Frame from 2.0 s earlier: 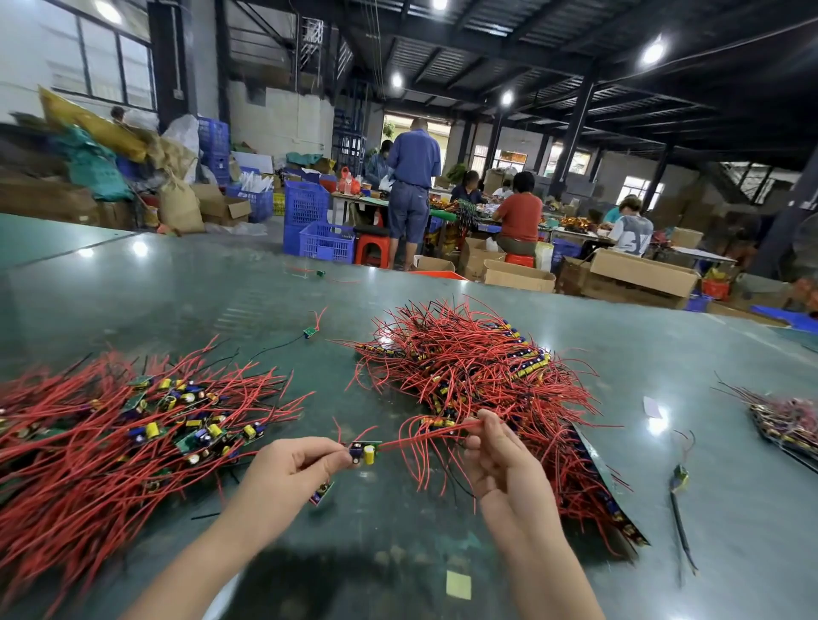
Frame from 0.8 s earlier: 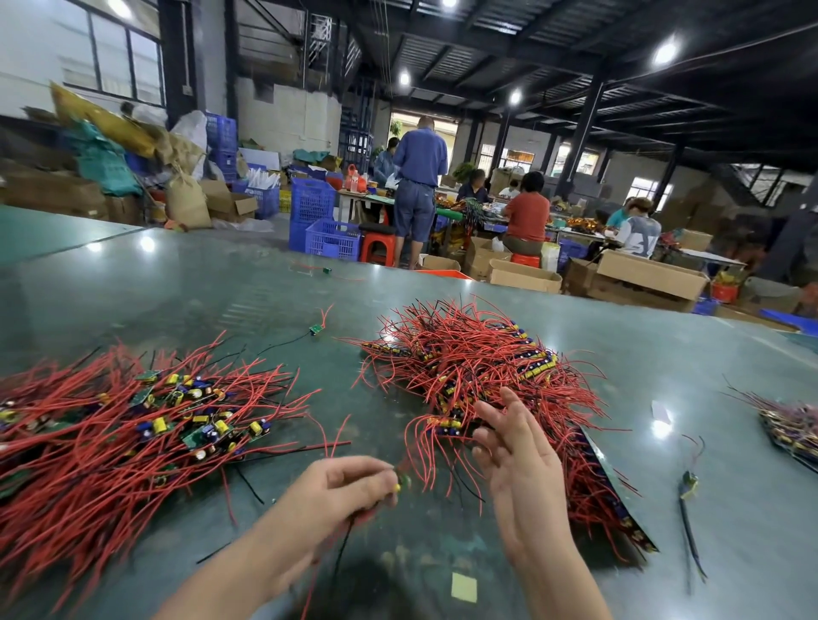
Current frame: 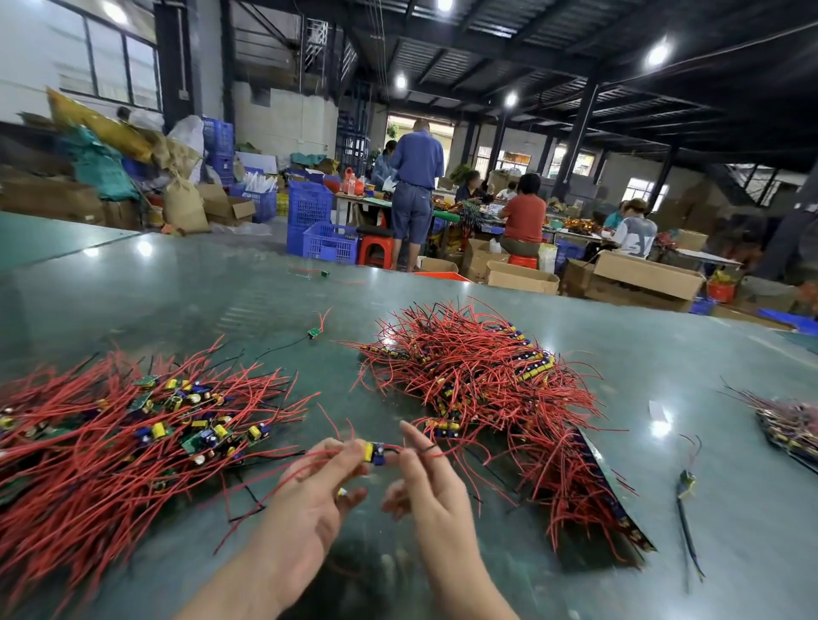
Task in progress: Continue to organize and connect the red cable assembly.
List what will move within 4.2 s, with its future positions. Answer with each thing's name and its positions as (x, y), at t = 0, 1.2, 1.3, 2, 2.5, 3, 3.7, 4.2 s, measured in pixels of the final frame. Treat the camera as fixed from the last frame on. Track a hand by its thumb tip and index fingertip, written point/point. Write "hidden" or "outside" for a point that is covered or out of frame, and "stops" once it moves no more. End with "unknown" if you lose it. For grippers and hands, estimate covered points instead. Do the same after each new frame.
small circuit board with red and black wires: (374, 453) (384, 502) (380, 498) (379, 511) (365, 501) (379, 508) (363, 498) (351, 482)
left hand: (364, 453)/(360, 458) (392, 472)/(406, 504) (386, 463)/(404, 503) (386, 476)/(398, 522) (391, 476)/(379, 521) (394, 477)/(406, 505) (379, 467)/(386, 485) (376, 461)/(379, 487)
right hand: (391, 454)/(387, 433) (404, 461)/(392, 477) (405, 460)/(388, 473) (405, 463)/(396, 454) (411, 458)/(407, 456) (413, 454)/(409, 450) (396, 463)/(407, 461) (397, 467)/(405, 460)

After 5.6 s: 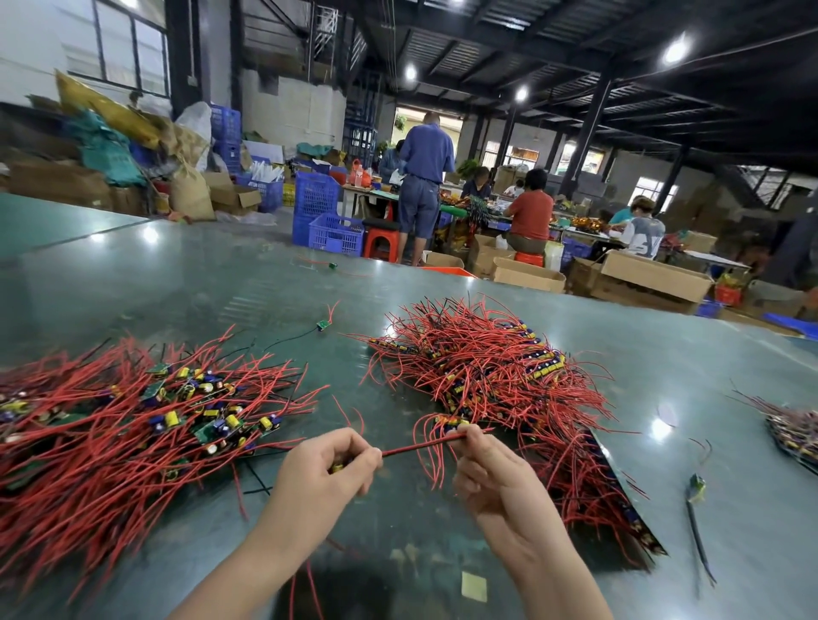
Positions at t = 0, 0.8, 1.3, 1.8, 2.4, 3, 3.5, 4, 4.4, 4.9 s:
small circuit board with red and black wires: (340, 465) (384, 495) (395, 491) (407, 476) (407, 482) (412, 488) (405, 488) stops
left hand: (376, 450)/(375, 476) (409, 467)/(393, 523) (396, 476)/(412, 498) (396, 460)/(405, 503) (401, 457)/(403, 508) (419, 467)/(425, 508) (408, 475)/(407, 510) (405, 476)/(407, 513) (413, 478)/(415, 520) (406, 477)/(412, 520)
right hand: (466, 434)/(451, 433) (504, 423)/(489, 421) (408, 455)/(398, 460) (420, 448)/(410, 468) (415, 465)/(411, 474) (426, 476)/(421, 470) (420, 464)/(422, 470) (433, 460)/(431, 464) (446, 455)/(436, 467) (460, 434)/(438, 449)

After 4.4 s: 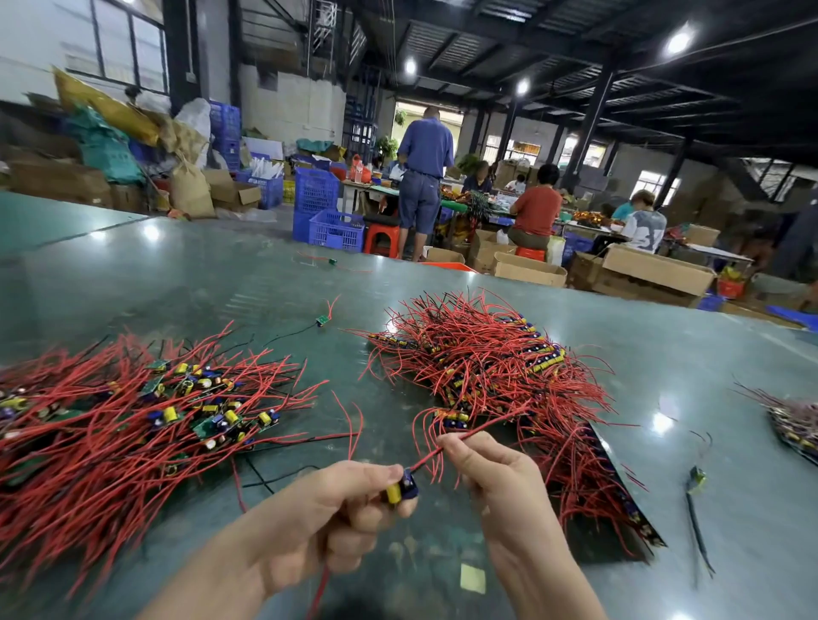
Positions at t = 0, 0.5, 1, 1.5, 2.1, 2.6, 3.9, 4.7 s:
small circuit board with red and black wires: (401, 488) (398, 486) (455, 504) (496, 474) (418, 401) hidden hidden hidden
small circuit board with red and black wires: hidden hidden (341, 481) (341, 481) (341, 481) (341, 481) (393, 473) (399, 476)
left hand: (410, 471)/(412, 513) (403, 470)/(410, 512) (436, 524)/(414, 570) (414, 512)/(390, 561) (307, 400)/(324, 415) (164, 378)/(148, 333) (411, 485)/(412, 476) (409, 469)/(418, 487)
right hand: (444, 448)/(434, 460) (458, 427)/(436, 442) (517, 408)/(507, 421) (576, 410)/(570, 419) (535, 401)/(508, 393) (485, 429)/(471, 416) (401, 458)/(402, 464) (405, 460)/(408, 459)

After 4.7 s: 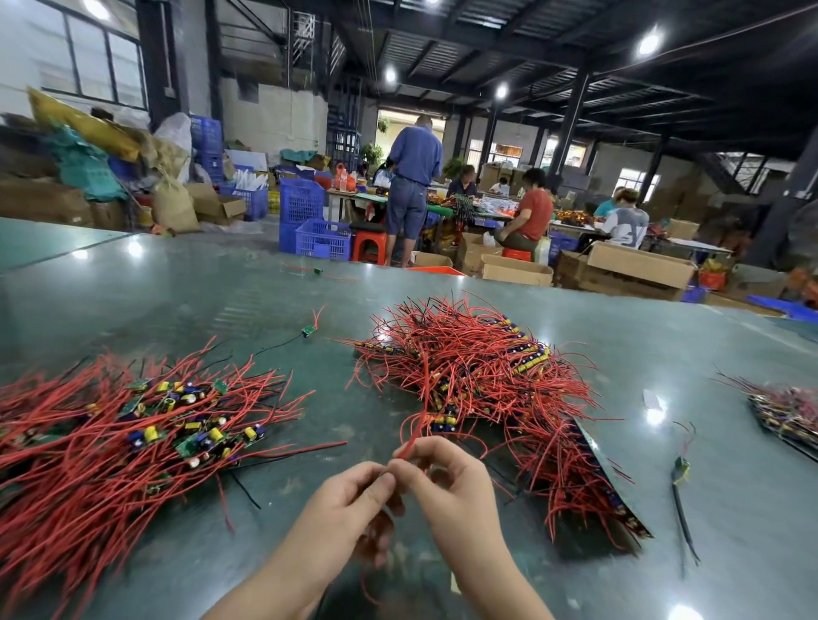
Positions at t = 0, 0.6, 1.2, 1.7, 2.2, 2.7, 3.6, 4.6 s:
small circuit board with red and black wires: (383, 483) (357, 489) (350, 491) (378, 502) (379, 487) (369, 443) (400, 484) (346, 483)
left hand: (395, 476)/(404, 493) (389, 467)/(389, 507) (386, 476)/(374, 505) (394, 480)/(391, 521) (387, 463)/(414, 490) (371, 480)/(372, 445) (394, 484)/(412, 487) (378, 469)/(352, 489)
right hand: (390, 467)/(392, 466) (406, 448)/(406, 448) (462, 424)/(452, 426) (470, 422)/(464, 422) (496, 407)/(480, 399) (421, 431)/(385, 467) (396, 453)/(397, 465) (412, 442)/(411, 450)

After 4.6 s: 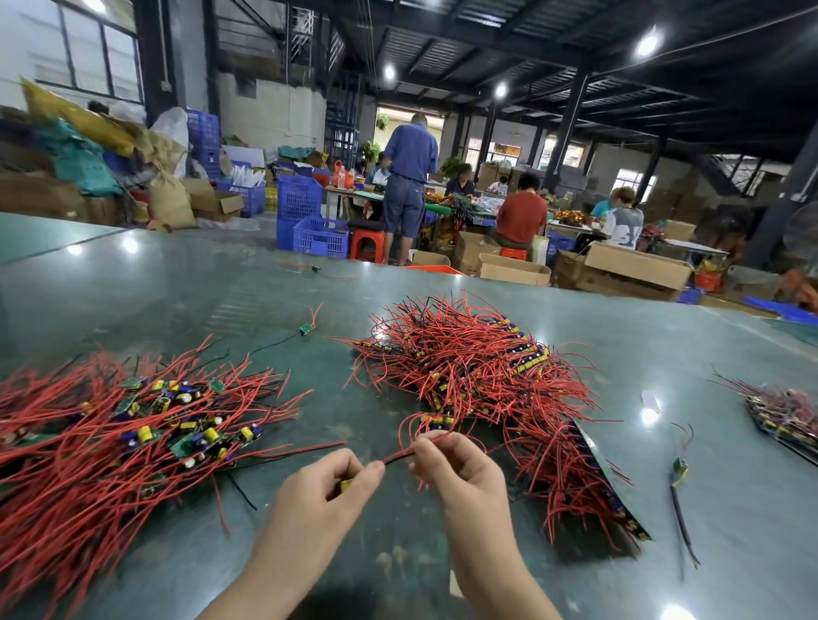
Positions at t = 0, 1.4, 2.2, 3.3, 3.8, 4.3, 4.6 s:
small circuit board with red and black wires: (344, 486) (322, 477) (327, 475) (313, 469) (342, 489) (182, 390) hidden
short strip of joined circuit boards with wires: (438, 421) (438, 421) (438, 421) (438, 421) (438, 421) (438, 421) (413, 445)
left hand: (376, 473)/(350, 492) (363, 455)/(327, 492) (365, 452)/(338, 483) (355, 449)/(312, 480) (380, 479)/(338, 496) (173, 410)/(153, 363) (289, 434)/(307, 409)
right hand: (411, 444)/(410, 452) (462, 424)/(454, 430) (410, 444)/(388, 434) (412, 442)/(403, 438) (471, 425)/(463, 420) (448, 472)/(441, 460) (439, 506)/(408, 508)

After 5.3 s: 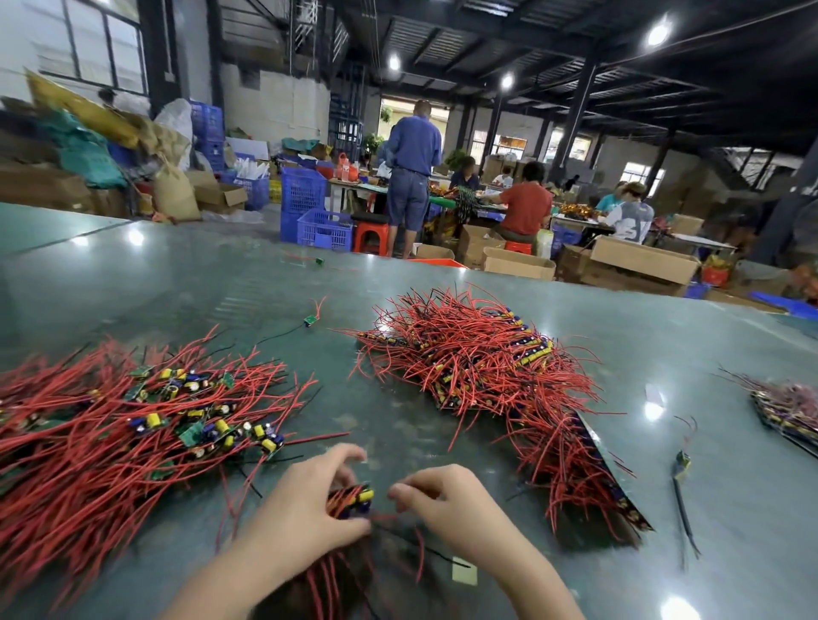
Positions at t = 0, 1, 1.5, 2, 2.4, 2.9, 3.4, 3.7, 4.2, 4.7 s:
short strip of joined circuit boards with wires: (355, 500) (390, 449) (375, 459) (372, 485) (412, 523) stops
small circuit board with red and black wires: hidden hidden (400, 456) (454, 416) (431, 431) (384, 484) (385, 479) (386, 477) (389, 462) (345, 458)
left hand: (376, 515)/(379, 452) (388, 483)/(390, 451) (390, 469)/(384, 446) (401, 512)/(389, 477) (358, 488)/(387, 461) (385, 535)/(421, 497) (403, 506)/(415, 493) (396, 485)/(410, 486) (388, 462)/(392, 485) (371, 442)/(368, 485)
right hand: (388, 487)/(387, 501) (397, 455)/(400, 449) (389, 471)/(380, 465) (452, 416)/(448, 388) (427, 433)/(419, 412) (383, 461)/(376, 452) (387, 465)/(376, 454) (398, 462)/(382, 453) (406, 450)/(398, 440) (428, 430)/(428, 428)

